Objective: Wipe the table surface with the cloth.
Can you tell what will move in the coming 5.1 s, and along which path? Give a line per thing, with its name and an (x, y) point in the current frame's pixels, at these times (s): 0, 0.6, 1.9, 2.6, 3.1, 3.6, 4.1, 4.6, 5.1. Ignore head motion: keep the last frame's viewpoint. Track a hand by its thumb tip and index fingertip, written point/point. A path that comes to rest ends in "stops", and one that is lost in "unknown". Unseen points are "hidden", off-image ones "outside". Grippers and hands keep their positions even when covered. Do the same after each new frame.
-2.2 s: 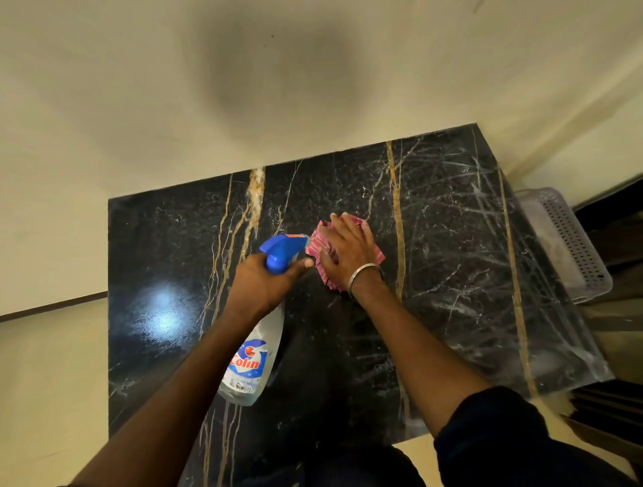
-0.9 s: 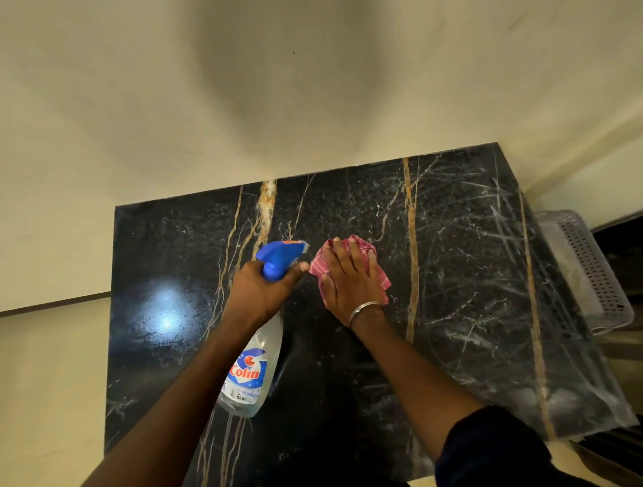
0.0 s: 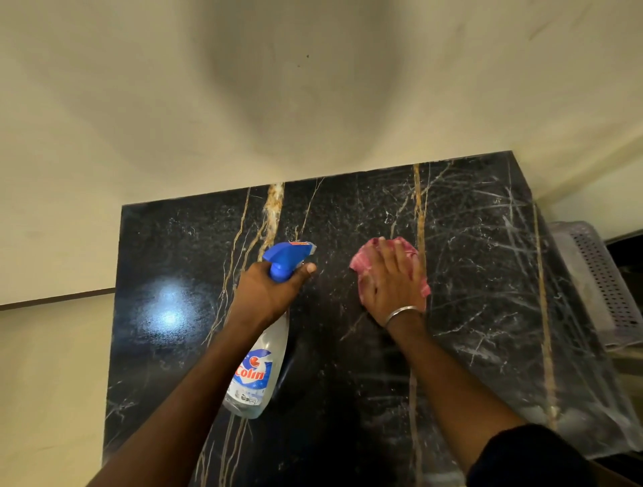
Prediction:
clear spray bottle with blue nozzle: (263, 334) (271, 344) (280, 378) (276, 406) (278, 418) (279, 432) (274, 440) (270, 455) (278, 475)
pink checked cloth: (390, 269) (348, 307) (370, 338) (404, 345) (414, 351) (360, 383) (418, 380) (421, 410) (354, 447)
left hand: (309, 265)/(294, 259) (312, 273)/(298, 265) (325, 305)/(310, 306) (325, 331)/(308, 323) (327, 342)/(310, 335) (331, 354)/(315, 352) (328, 364)/(312, 352) (327, 377)/(309, 365) (333, 396)/(317, 402)
right hand: (370, 274)/(377, 244) (325, 316)/(328, 282) (346, 337)/(362, 305) (379, 345)/(392, 313) (391, 358)/(396, 321) (332, 395)/(342, 354) (392, 380)/(406, 345) (397, 416)/(406, 376) (318, 462)/(334, 415)

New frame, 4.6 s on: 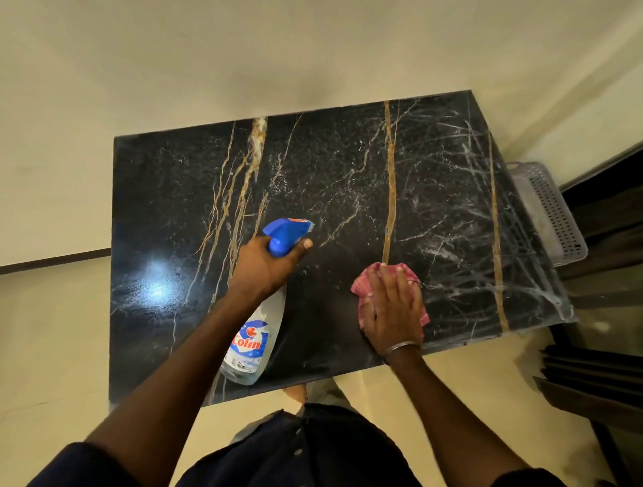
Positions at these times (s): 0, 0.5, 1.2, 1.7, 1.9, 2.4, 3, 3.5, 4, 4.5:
clear spray bottle with blue nozzle: (260, 305) (267, 317) (273, 323) (294, 314) (310, 306) (354, 285) (368, 285) (375, 277) (358, 269) (335, 266)
pink checked cloth: (390, 295) (333, 327) (358, 328) (429, 319) (381, 322) (484, 307) (474, 283) (435, 277) (422, 273) (460, 257)
left hand: (306, 240)/(292, 240) (312, 256)/(299, 262) (319, 265)/(297, 266) (334, 257)/(317, 254) (351, 248)/(334, 248) (392, 232)/(380, 235) (402, 224)/(387, 231) (407, 213)/(393, 222) (393, 214)/(379, 221) (376, 211)/(360, 214)
right hand: (370, 300)/(378, 270) (303, 341)/(316, 303) (334, 336)/(342, 301) (402, 325)/(417, 293) (356, 341)/(359, 303) (460, 308)/(471, 282) (453, 288)/(457, 260) (417, 294)/(410, 264) (398, 283)/(400, 253) (439, 254)/(450, 233)

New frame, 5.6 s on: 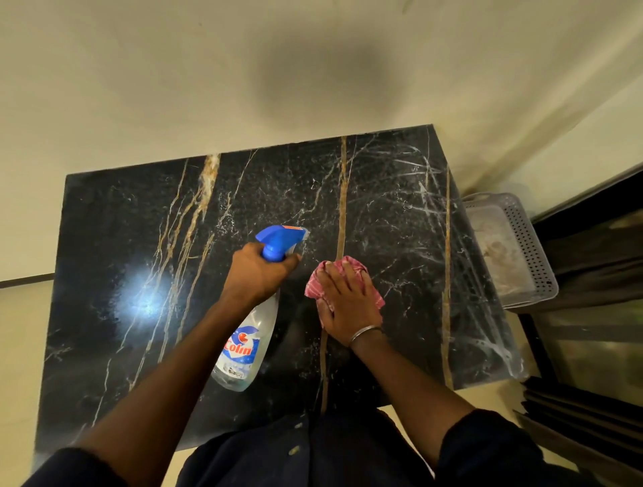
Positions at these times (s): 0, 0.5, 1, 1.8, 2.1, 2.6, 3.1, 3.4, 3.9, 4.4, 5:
clear spray bottle with blue nozzle: (253, 311) (251, 300) (251, 288) (253, 270) (262, 266) (258, 258) (255, 252) (259, 249) (258, 238) (254, 239) (248, 244)
pink checked cloth: (344, 286) (359, 272) (395, 254) (400, 230) (338, 232) (365, 210) (391, 197) (353, 193) (393, 163) (310, 174) (368, 169)
left hand: (294, 255)/(279, 257) (293, 247)/(280, 252) (288, 236)/(276, 241) (282, 221)/(271, 223) (291, 218)/(280, 220) (286, 211)/(275, 212) (283, 207)/(273, 209) (285, 205)/(277, 207) (285, 199)/(278, 198) (278, 197)/(270, 198) (272, 198)/(262, 196)
right hand: (322, 302)/(325, 270) (335, 274)/(350, 248) (373, 254)/(389, 232) (375, 229)/(392, 208) (316, 240)/(321, 213) (342, 210)/(359, 188) (373, 200)/(383, 179) (334, 194)/(348, 171) (374, 163)/(386, 143) (291, 185)/(295, 160) (348, 168)/(361, 148)

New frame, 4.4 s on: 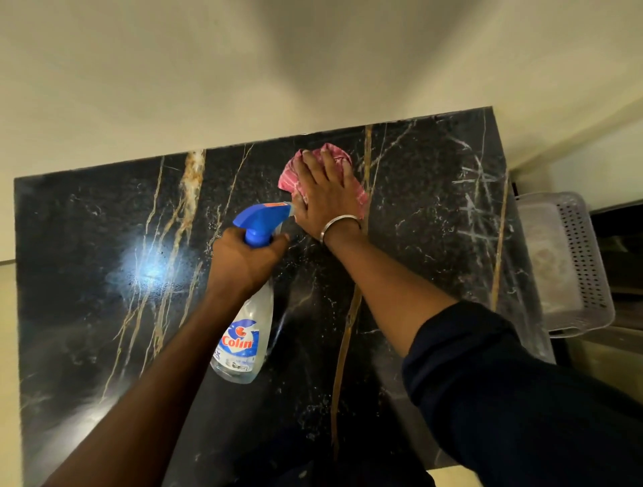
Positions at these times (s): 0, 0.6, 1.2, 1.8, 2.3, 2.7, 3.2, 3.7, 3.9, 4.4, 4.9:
clear spray bottle with blue nozzle: (248, 297) (240, 311) (233, 358) (249, 428) (281, 472) outside (314, 434) (322, 354) (323, 324) (338, 275) (360, 280)
pink checked cloth: (323, 182) (400, 177) (424, 230) (364, 376) (446, 410) (468, 399) (449, 311) (422, 234) (434, 178) (469, 148) (481, 174)
left hand: (281, 235)/(269, 236) (271, 243)/(258, 241) (270, 282)/(257, 285) (300, 350)/(280, 347) (359, 415)/(335, 382) (381, 434)/(365, 401) (392, 369)/(367, 348) (375, 284)/(359, 272) (368, 256)/(353, 243) (389, 207)/(374, 198) (414, 216)/(395, 204)
right hand: (298, 198)/(304, 161) (374, 176)/(393, 146) (400, 231)/(409, 200) (343, 377)/(324, 362) (502, 437)/(445, 356) (529, 429)/(469, 347) (470, 285)/(445, 274) (400, 240)/(405, 207) (413, 183)/(419, 151) (450, 147)/(463, 119) (461, 175)/(473, 146)

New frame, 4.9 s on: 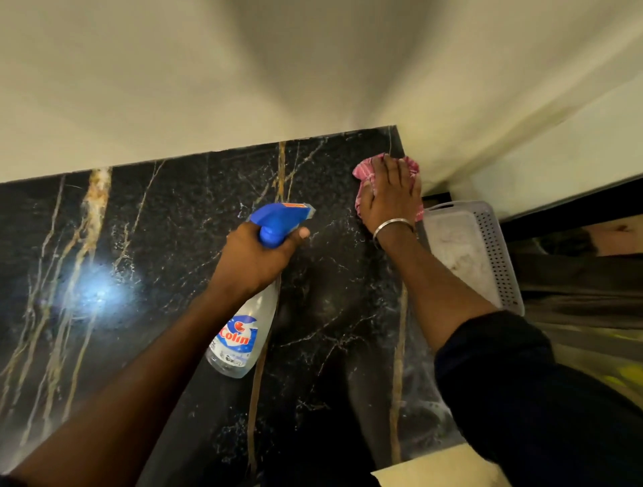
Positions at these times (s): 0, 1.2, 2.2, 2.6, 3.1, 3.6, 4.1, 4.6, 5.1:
clear spray bottle with blue nozzle: (253, 294) (226, 338) (226, 366) (220, 382) (207, 398) (197, 369) (209, 338) (211, 384) (213, 414)
pink checked cloth: (388, 187) (403, 212) (356, 250) (406, 245) (353, 216) (359, 165) (372, 164) (342, 266) (416, 274)
left hand: (302, 229)/(289, 218) (276, 255)/(261, 248) (276, 289)/(265, 283) (271, 297)/(262, 294) (258, 306)/(246, 304) (242, 284)/(228, 271) (254, 263)/(244, 255) (267, 311)/(258, 296) (266, 337)/(253, 325)
right hand: (369, 187)/(380, 160) (384, 211)/(395, 183) (331, 254)/(342, 222) (387, 247)/(396, 216) (327, 217)/(334, 185) (335, 165)/(350, 133) (351, 170)/(352, 143) (316, 273)/(324, 238) (393, 274)/(406, 244)

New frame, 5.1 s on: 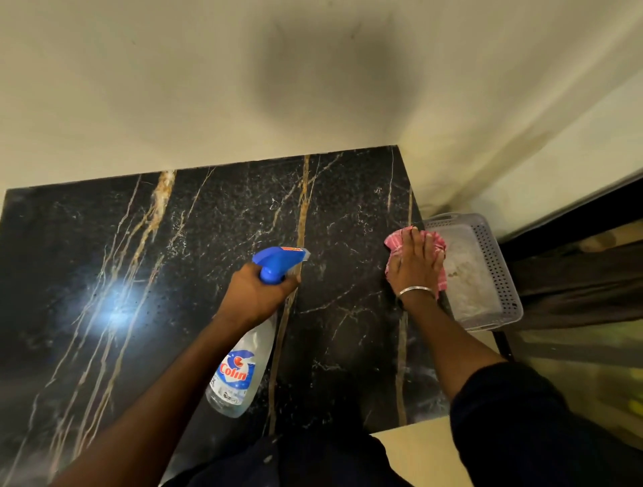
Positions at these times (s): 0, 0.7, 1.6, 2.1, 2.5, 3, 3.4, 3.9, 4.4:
clear spray bottle with blue nozzle: (250, 335) (248, 353) (238, 390) (216, 404) (195, 411) (199, 426) (214, 427) (274, 413) (319, 395)
pink checked cloth: (416, 258) (419, 280) (416, 294) (327, 323) (419, 310) (341, 345) (425, 314) (422, 304) (437, 325)
left hand: (295, 277)/(284, 271) (293, 294)/(280, 287) (283, 325)/(273, 322) (262, 335)/(252, 332) (247, 348)/(239, 343) (254, 365)/(246, 353) (268, 362)/(261, 360) (319, 350)/(312, 350) (366, 343)/(350, 332)
right hand: (397, 257)/(408, 234) (404, 279)/(409, 252) (397, 289)/(408, 264) (306, 333)/(307, 302) (401, 304)/(413, 282) (323, 352)/(325, 325) (408, 308)/(422, 286) (404, 304)/(413, 277) (422, 329)/(425, 299)

